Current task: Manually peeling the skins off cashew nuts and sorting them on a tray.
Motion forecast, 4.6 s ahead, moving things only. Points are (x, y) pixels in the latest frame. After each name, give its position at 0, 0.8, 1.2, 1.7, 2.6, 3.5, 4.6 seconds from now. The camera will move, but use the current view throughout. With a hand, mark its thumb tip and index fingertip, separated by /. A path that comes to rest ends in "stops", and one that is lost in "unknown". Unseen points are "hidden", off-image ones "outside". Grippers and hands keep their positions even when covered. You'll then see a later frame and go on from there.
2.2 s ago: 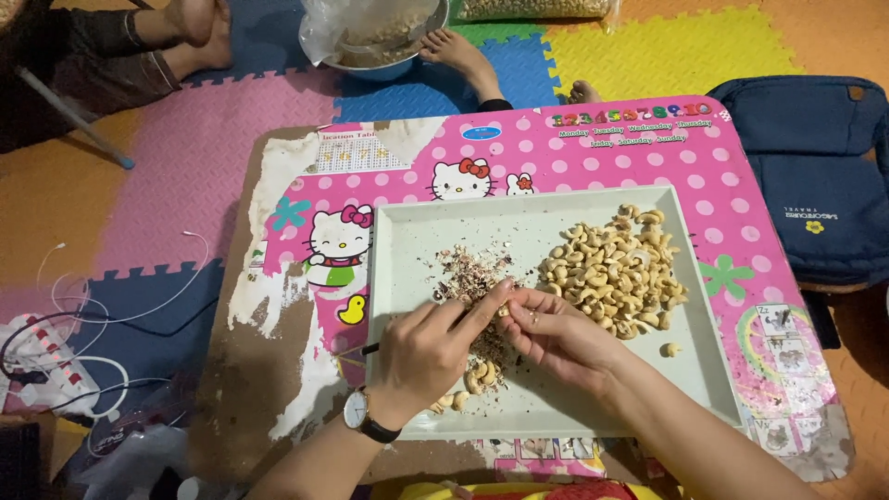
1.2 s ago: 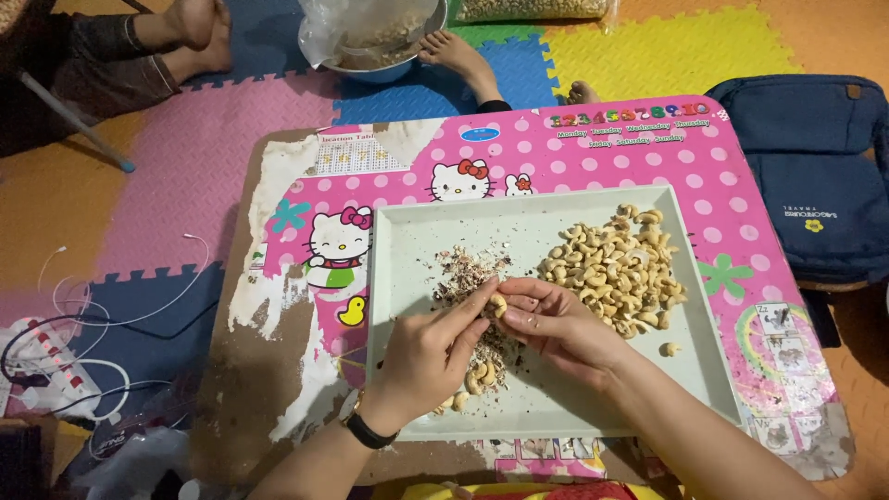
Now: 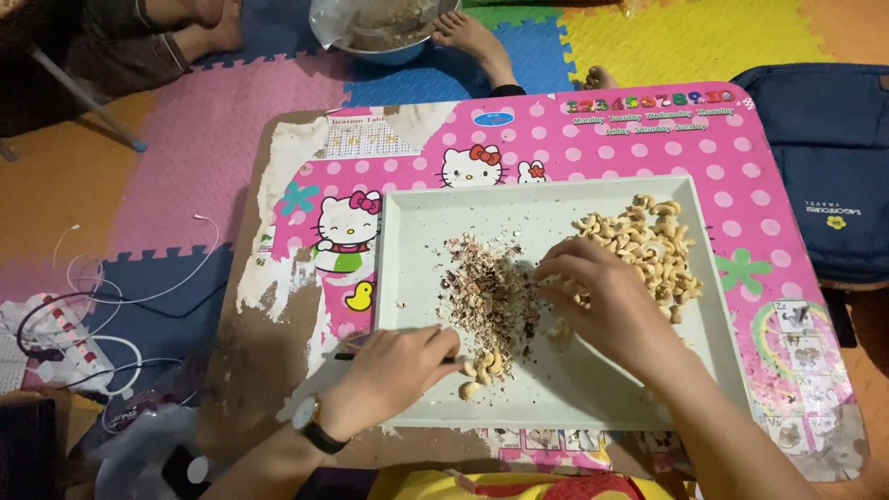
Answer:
small dark-handled peeling knife: (403, 358) (432, 299) (445, 325) (447, 323) (444, 321) (439, 329) (442, 322)
cashew nut: (469, 353) (500, 305) (504, 306) stops
left hand: (455, 362)/(445, 349) (464, 280)/(473, 289) (472, 326)/(507, 282) (468, 319)/(506, 282) stops
right hand: (546, 294)/(536, 281) (513, 305)/(503, 293) (515, 312)/(505, 297) (514, 318)/(512, 293) stops

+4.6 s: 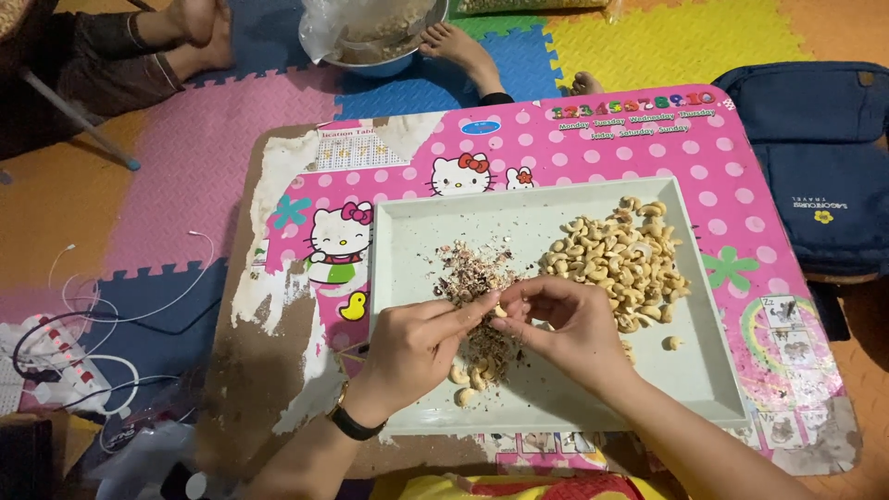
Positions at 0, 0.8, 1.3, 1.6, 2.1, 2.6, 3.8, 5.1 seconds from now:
small dark-handled peeling knife: (433, 329) (436, 333) (432, 333) (435, 335) (433, 328) (433, 328) (440, 333) (406, 365)
left hand: (461, 323)/(496, 294) (472, 321)/(496, 290) (469, 320)/(495, 297) (467, 321)/(495, 296) (469, 320)/(492, 296) (470, 318)/(492, 297) (474, 331)/(498, 293) (456, 376)/(461, 365)
right hand: (503, 330)/(504, 299) (501, 329)/(504, 301) (500, 333)/(503, 306) (500, 332)/(505, 304) (503, 323)/(505, 305) (502, 326)/(505, 306) (513, 319)/(514, 304) (585, 276)/(587, 259)

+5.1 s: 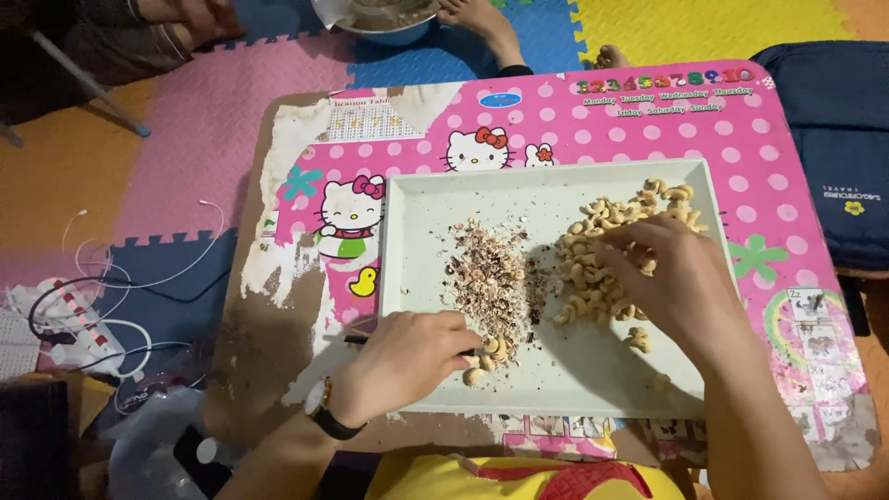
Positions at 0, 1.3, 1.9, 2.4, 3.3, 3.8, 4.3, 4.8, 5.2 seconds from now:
small dark-handled peeling knife: (414, 346) (448, 319) (446, 311) (445, 303) (448, 301) (450, 314) (443, 308) (450, 314) (450, 320)
cashew nut: (471, 360) (508, 290) (510, 289) (511, 284) (505, 291) stops
left hand: (465, 359)/(469, 347) (477, 315)/(509, 273) (480, 305)/(513, 266) (464, 291)/(511, 257) (463, 289)/(510, 261) (480, 295)/(508, 265) (475, 296)/(515, 268) (487, 302)/(518, 266) (488, 306)/(518, 271)
right hand: (602, 260)/(605, 242) (523, 296)/(508, 283) (525, 294)/(515, 287) (528, 288)/(515, 282) (522, 293)/(514, 291) (524, 289)/(507, 279) stops

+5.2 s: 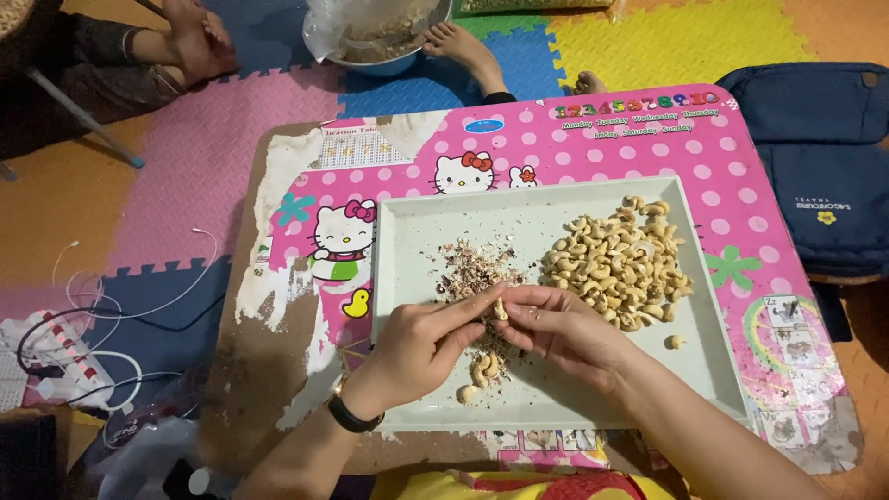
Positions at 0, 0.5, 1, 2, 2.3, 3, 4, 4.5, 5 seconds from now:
small dark-handled peeling knife: (442, 335) (443, 339) (447, 329) (436, 324) (437, 323) (443, 330) (426, 349) (442, 340) (444, 325)
cashew nut: hidden hidden hidden hidden hidden hidden (477, 376) (487, 343) (496, 322)
left hand: (478, 321)/(505, 286) (480, 334)/(508, 296) (473, 322)/(488, 270) (454, 311)/(491, 272) (452, 311)/(494, 275) (469, 326)/(498, 278) (472, 373)/(483, 359) (474, 338)/(486, 334) (471, 320)/(499, 284)
right hand: (512, 307)/(496, 299) (515, 310)/(497, 306) (513, 316)/(502, 290) (512, 313)/(506, 299) (511, 313)/(505, 298) (512, 316)/(497, 295) (594, 281)/(586, 259) (516, 335)/(502, 323) (511, 329)/(496, 315)

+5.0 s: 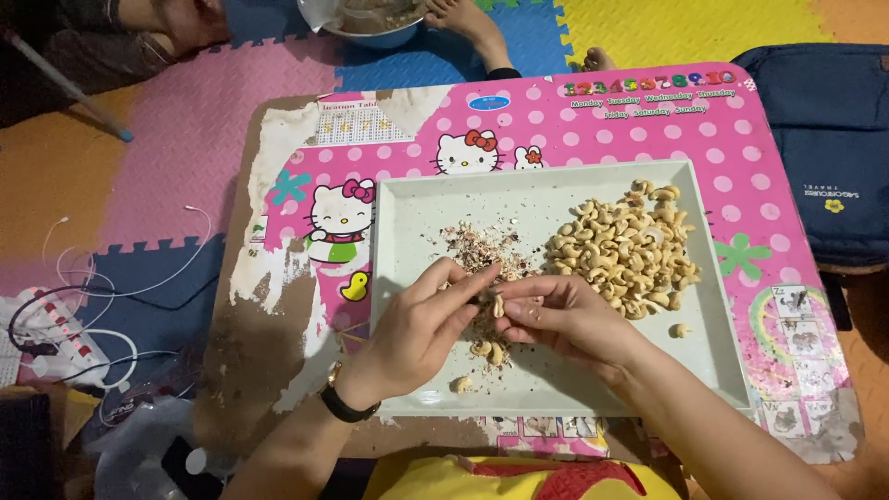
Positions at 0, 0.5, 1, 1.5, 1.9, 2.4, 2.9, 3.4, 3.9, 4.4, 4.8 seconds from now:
small dark-handled peeling knife: (444, 308) (434, 335) (440, 324) (431, 320) (431, 319) (432, 318) (437, 322) (435, 321) (433, 319) (434, 329) (433, 321)
cashew nut: (497, 306) (527, 280) hidden hidden hidden hidden hidden hidden hidden hidden hidden
cashew nut: (482, 347) (482, 348) (500, 308) (501, 310) (503, 310) (503, 302) (503, 295) (500, 309) stops
left hand: (473, 304)/(502, 267) (477, 350)/(471, 342) (477, 324)/(505, 279) (463, 318)/(505, 285) (460, 312)/(506, 287) (463, 303)/(512, 290) (472, 302)/(502, 281) (477, 310)/(506, 286) stops
right hand: (513, 313)/(498, 299) (519, 306)/(521, 267) (508, 324)/(505, 307) stops

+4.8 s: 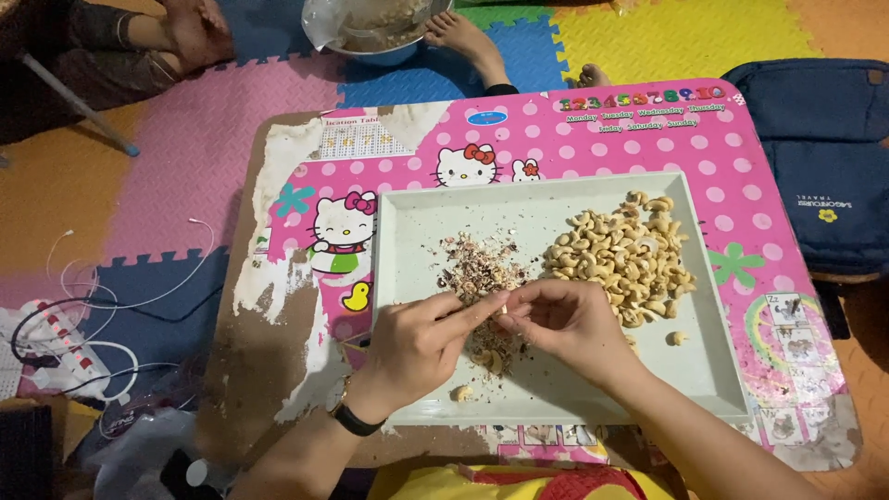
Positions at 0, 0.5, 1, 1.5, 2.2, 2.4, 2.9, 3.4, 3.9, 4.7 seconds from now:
small dark-handled peeling knife: (435, 325) (409, 315) (413, 375) (430, 386) (446, 307) (441, 301) (443, 326) (437, 326) (433, 319) (447, 324)
cashew nut: (503, 310) (509, 288) hidden hidden hidden hidden hidden hidden hidden hidden
cashew nut: (463, 392) (463, 392) (463, 392) (475, 358) (492, 315) (501, 307) (504, 305) stops
left hand: (471, 312)/(504, 294) (451, 303)/(453, 292) (447, 383)/(438, 379) (496, 395)/(471, 385) (492, 320)/(484, 319) (474, 296)/(480, 286) (476, 324)/(504, 282) (471, 321)/(504, 287) (472, 308)/(510, 290) (476, 308)/(499, 282)
right hand: (510, 327)/(507, 310) (524, 304)/(513, 284) (601, 271)/(603, 259) (577, 276)/(570, 261) (502, 324)/(493, 304) (510, 314)/(497, 301) (516, 313)/(502, 299) (518, 314)/(511, 301) (518, 304)/(505, 300) (515, 320)/(502, 289)

